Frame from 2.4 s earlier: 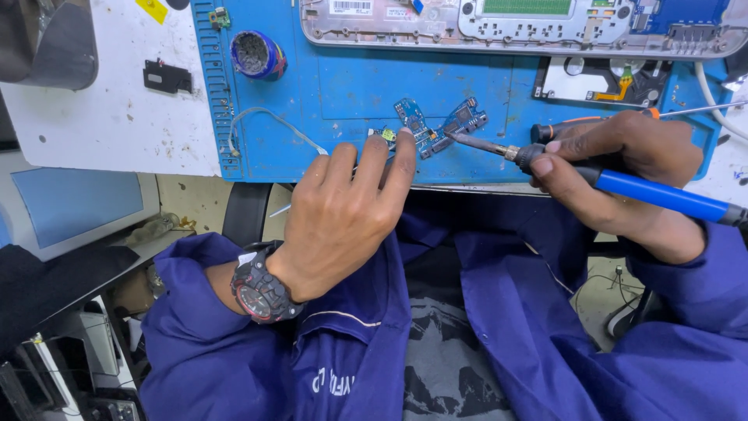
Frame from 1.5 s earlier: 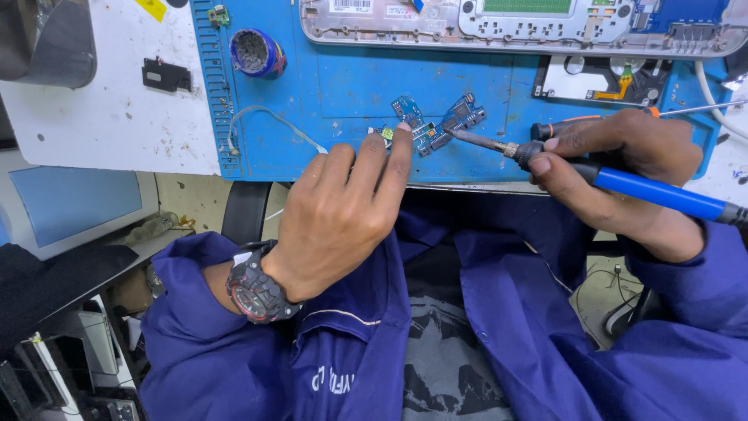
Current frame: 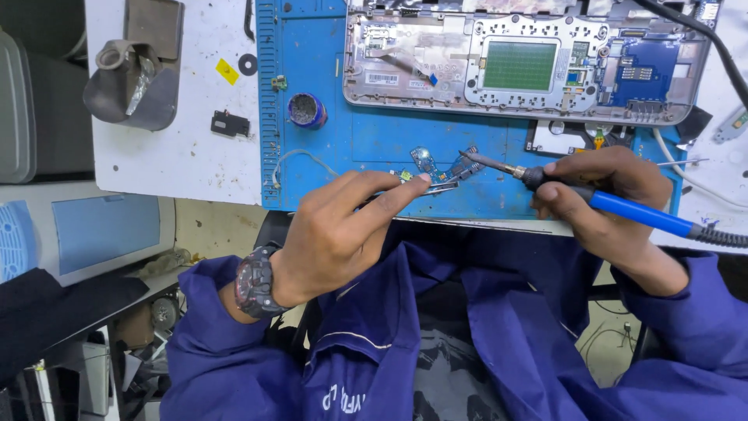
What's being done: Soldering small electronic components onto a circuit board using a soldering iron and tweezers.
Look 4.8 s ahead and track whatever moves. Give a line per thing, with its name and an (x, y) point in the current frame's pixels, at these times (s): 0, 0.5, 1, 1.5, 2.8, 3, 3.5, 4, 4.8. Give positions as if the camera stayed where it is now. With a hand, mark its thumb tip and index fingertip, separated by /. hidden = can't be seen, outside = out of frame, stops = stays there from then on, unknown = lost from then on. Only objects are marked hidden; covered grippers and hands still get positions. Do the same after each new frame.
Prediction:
blue-handled soldering iron: (581, 195) (538, 183) (487, 173) (504, 179) (576, 154) (573, 159) stops
metal tweezers: (392, 194) (356, 207) (342, 204) (358, 198) (383, 160) stops
left hand: (384, 195)/(424, 181) (362, 203)/(395, 191) (360, 198)/(384, 189) (374, 190)/(399, 183) (384, 158)/(426, 144) stops
right hand: (544, 188)/(555, 171) (500, 215)/(492, 194) (451, 172)/(460, 176) (457, 191)/(472, 183) (564, 139)/(569, 142) (549, 146)/(560, 154) (562, 140)/(561, 142) (558, 141)/(561, 147) (556, 148)/(556, 147)

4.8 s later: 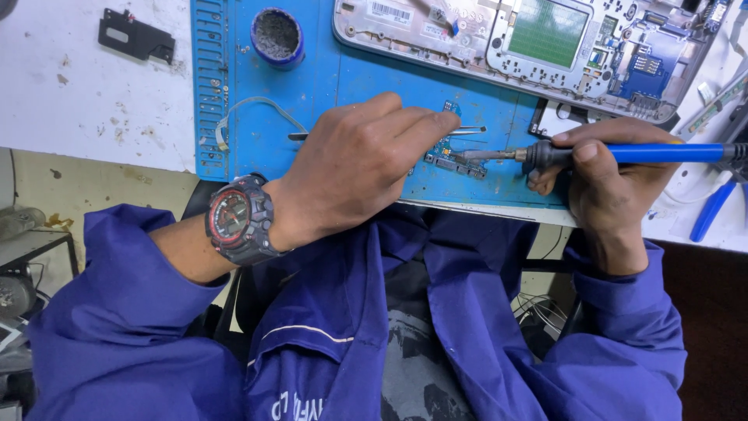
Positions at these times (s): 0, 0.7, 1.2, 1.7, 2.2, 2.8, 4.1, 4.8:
blue-handled soldering iron: (589, 154) (589, 155) (588, 155) (589, 156) (589, 155) (605, 157) (594, 146) (623, 127)
right hand: (579, 140)/(567, 137) (581, 140)/(569, 137) (581, 139)/(567, 138) (579, 140)/(567, 139) (582, 138)/(568, 140) (574, 160)/(585, 143) (560, 146)/(567, 129) (601, 139)/(605, 121)

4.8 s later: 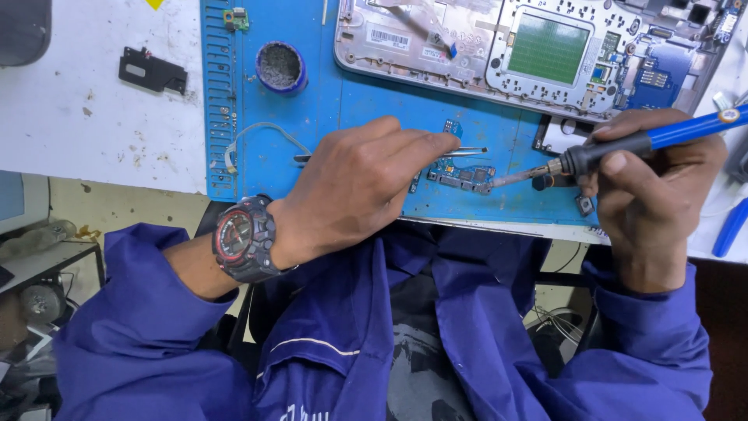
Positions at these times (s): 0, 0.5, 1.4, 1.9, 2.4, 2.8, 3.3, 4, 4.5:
blue-handled soldering iron: (625, 145) (596, 129) (591, 140) (588, 137) (589, 141) (593, 144) (589, 150) (589, 144) (587, 140)
left hand: (392, 159)/(450, 142) (401, 151)/(449, 139) (436, 134)/(446, 123) (435, 136)/(445, 124) (435, 139)/(446, 123) stops
right hand: (602, 157)/(607, 138) (578, 130)/(582, 121) (575, 145)/(581, 132) (572, 143)/(579, 131) (577, 143)/(584, 133) (579, 150)/(588, 136) (569, 157)/(578, 143) (574, 150)/(582, 137) (567, 148)/(575, 133)

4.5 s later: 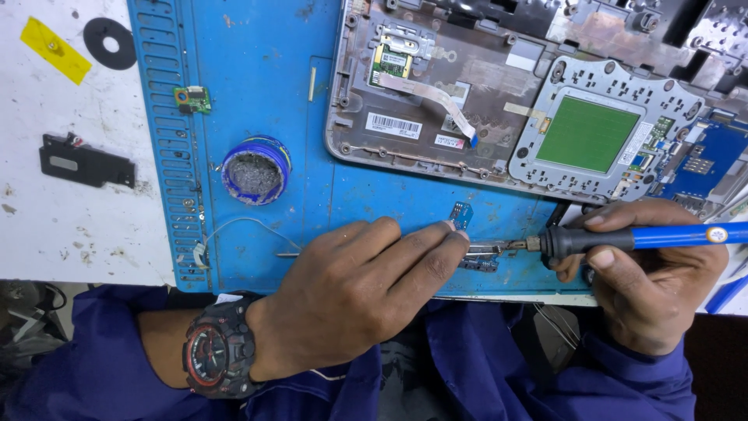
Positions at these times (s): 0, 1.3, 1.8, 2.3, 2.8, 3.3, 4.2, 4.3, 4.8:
blue-handled soldering iron: (615, 240) (640, 275) (641, 252) (655, 286) (652, 267) (633, 242) (625, 240) (621, 236) (622, 231)
metal tweezers: (389, 253) (388, 254) (355, 225) (328, 217) (346, 201) (333, 220) stops
white ribbon cable: (249, 219) (249, 219) (249, 219) (251, 216) (242, 198) (246, 204) stops
left hand: (446, 259)/(458, 237) (446, 261)/(463, 242) (403, 250)/(429, 234) (346, 255)/(404, 232) (362, 242)/(401, 218) (449, 266)/(495, 237) (447, 266)/(507, 243) (436, 263)/(501, 239) (458, 259)/(500, 225)
right hand: (591, 247)/(602, 222) (634, 281)/(641, 248) (631, 254)/(641, 234) (638, 280)/(648, 262) (624, 265)/(633, 245) (603, 242)/(608, 227) (594, 244)/(600, 222) (594, 241)/(597, 221) (598, 240)/(597, 215)

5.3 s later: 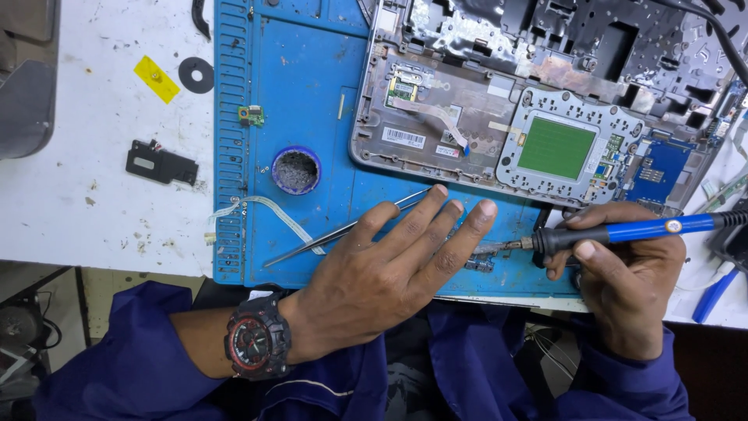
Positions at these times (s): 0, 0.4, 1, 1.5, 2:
right hand: (576, 243)/(574, 224) (588, 246)/(586, 224) (585, 249)/(588, 230) (578, 245)/(577, 224) (577, 241)/(575, 223)

